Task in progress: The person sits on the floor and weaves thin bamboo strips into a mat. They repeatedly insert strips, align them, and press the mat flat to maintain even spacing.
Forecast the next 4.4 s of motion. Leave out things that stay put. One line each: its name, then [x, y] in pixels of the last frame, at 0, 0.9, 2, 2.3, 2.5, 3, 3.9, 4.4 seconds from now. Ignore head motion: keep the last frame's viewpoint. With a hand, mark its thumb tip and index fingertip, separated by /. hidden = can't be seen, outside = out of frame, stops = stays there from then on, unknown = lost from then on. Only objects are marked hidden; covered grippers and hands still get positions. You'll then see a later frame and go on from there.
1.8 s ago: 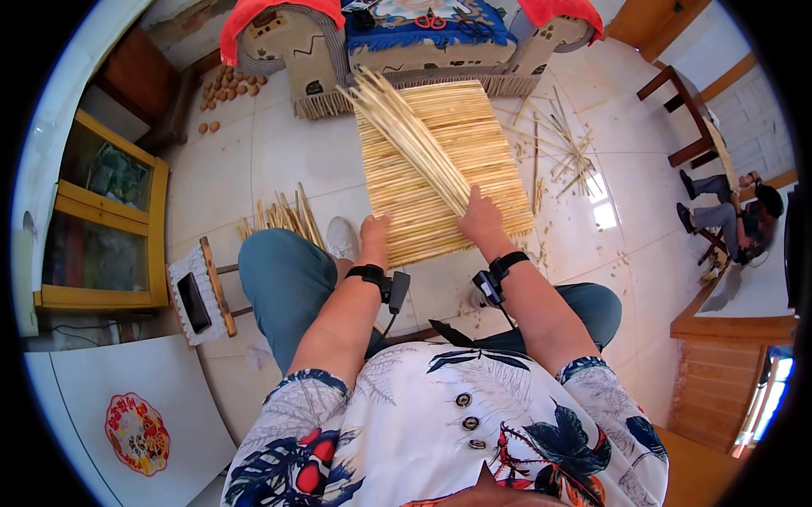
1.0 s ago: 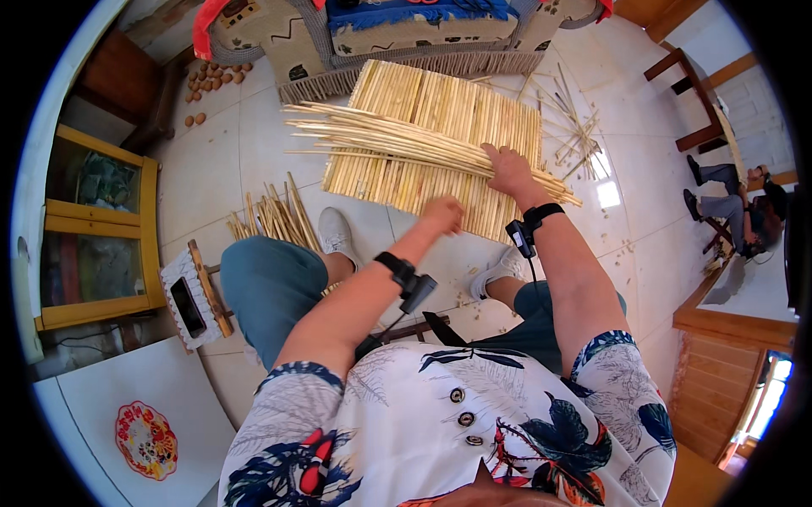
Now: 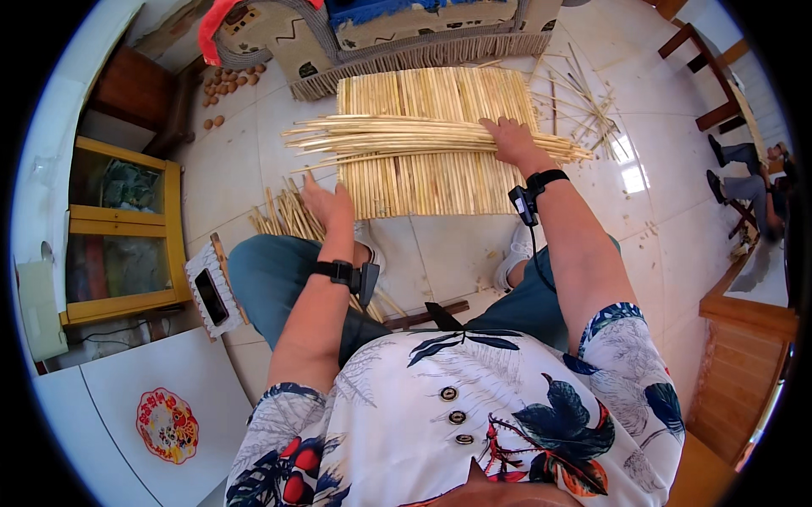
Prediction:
bundle of bamboo strips: [431, 136] [446, 124] [456, 118] [450, 117] [452, 114] [450, 119] [449, 116] [439, 122]
single bamboo strip: hidden hidden [467, 199] [475, 189] [495, 171] [503, 168] [498, 174] [495, 170]
left hand: [340, 183]/[313, 174] [447, 124]/[431, 96] [458, 98]/[441, 77] [457, 97]/[440, 74] [457, 93]/[439, 70] [450, 89]/[444, 70] [449, 91]/[442, 70] [455, 94]/[445, 70]
right hand: [500, 146]/[485, 122] [467, 167]/[463, 140] [449, 207]/[444, 200] [453, 205]/[451, 198] [460, 197]/[456, 185] stops

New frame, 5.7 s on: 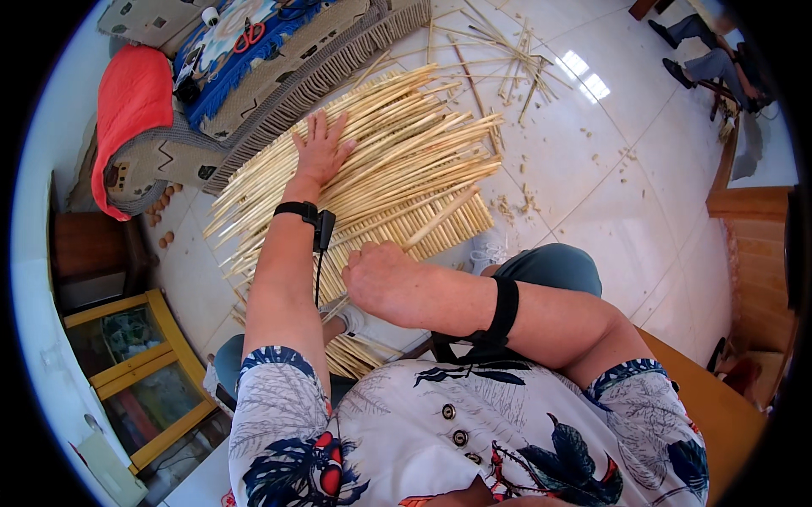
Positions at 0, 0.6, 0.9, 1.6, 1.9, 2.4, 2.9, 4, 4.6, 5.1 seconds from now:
bundle of bamboo strips: hidden [349, 167] [334, 177] [334, 177] [334, 177] [344, 179] [349, 176] [357, 174] stops
single bamboo strip: [393, 253] [394, 231] [376, 234] [354, 227] [371, 218] [371, 218] [371, 218] hidden hidden hidden
right hand: [376, 292]/[368, 279] [377, 259]/[376, 253] [383, 214]/[377, 213] [385, 193]/[384, 190] [434, 104]/[439, 100] [494, 187]/[496, 172] [488, 205]/[492, 194] [419, 51]/[428, 57] [407, 46]/[413, 64] [411, 53]/[417, 60]

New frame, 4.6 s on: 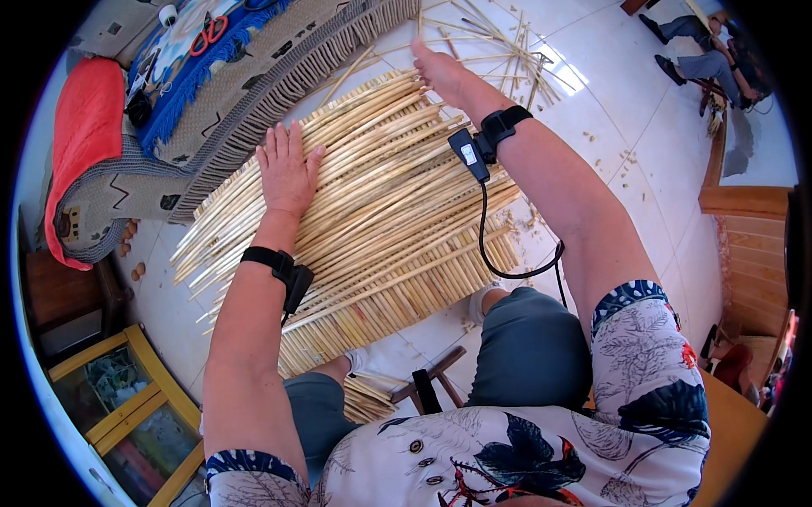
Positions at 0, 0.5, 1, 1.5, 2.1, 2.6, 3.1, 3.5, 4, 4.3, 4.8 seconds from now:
bundle of bamboo strips: [340, 200] [343, 199] [341, 199] [344, 200] [342, 202] [346, 200] [348, 200] [349, 199] [356, 196] [359, 193] [363, 192]
right hand: [407, 42]/[408, 63] [409, 50]/[413, 59] [422, 100]/[421, 94] [415, 83]/[414, 81] [441, 83]/[449, 77] [440, 102]/[452, 82] [448, 81]/[454, 71] [428, 97]/[431, 76] [501, 103]/[497, 85] [549, 94]/[541, 78] [495, 123]/[483, 103]

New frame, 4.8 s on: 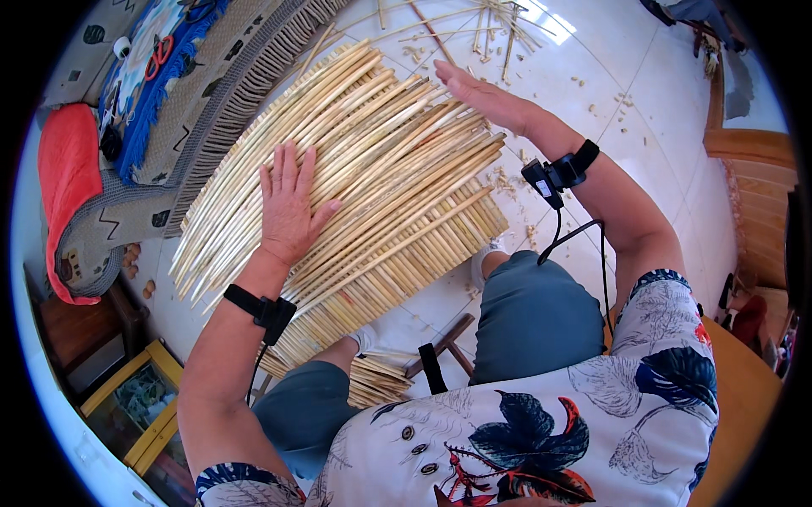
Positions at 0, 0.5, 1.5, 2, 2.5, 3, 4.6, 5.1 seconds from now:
bundle of bamboo strips: [330, 177] [330, 176] [340, 179] [336, 178] [334, 178] [333, 177] [331, 182] [295, 274]
right hand: [454, 82]/[442, 63] [426, 95]/[419, 67] [495, 124]/[485, 95] [469, 134]/[462, 97] unknown

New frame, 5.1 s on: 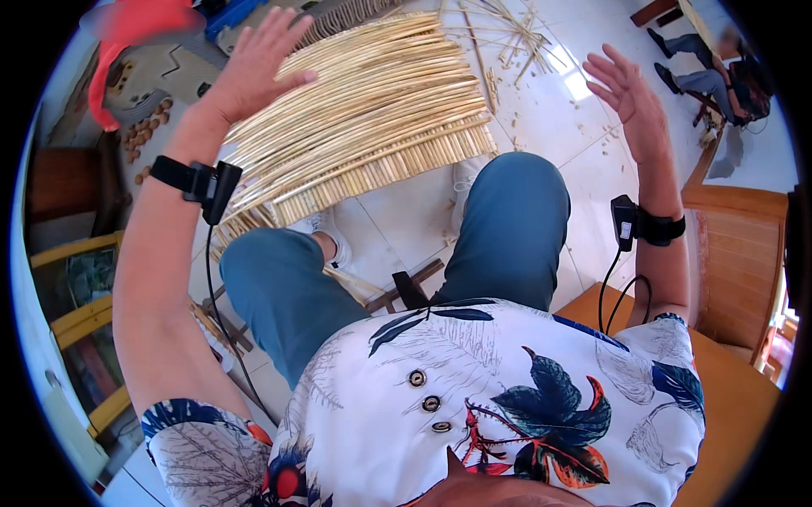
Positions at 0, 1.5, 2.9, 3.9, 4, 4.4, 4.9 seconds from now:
bundle of bamboo strips: [349, 104] [358, 98] [358, 105] [365, 95] stops
left hand: [306, 75]/[307, 21] [340, 141]/[320, 114] [402, 141]/[382, 106] [402, 143]/[382, 109] [398, 145]/[379, 111] [404, 119]/[382, 87] unknown
right hand: [637, 65]/[604, 46] [386, 123]/[394, 87] [590, 10]/[562, 8] [621, 28]/[589, 18] [612, 24]/[579, 14] [606, 18]/[574, 10] [600, 13]/[567, 5]

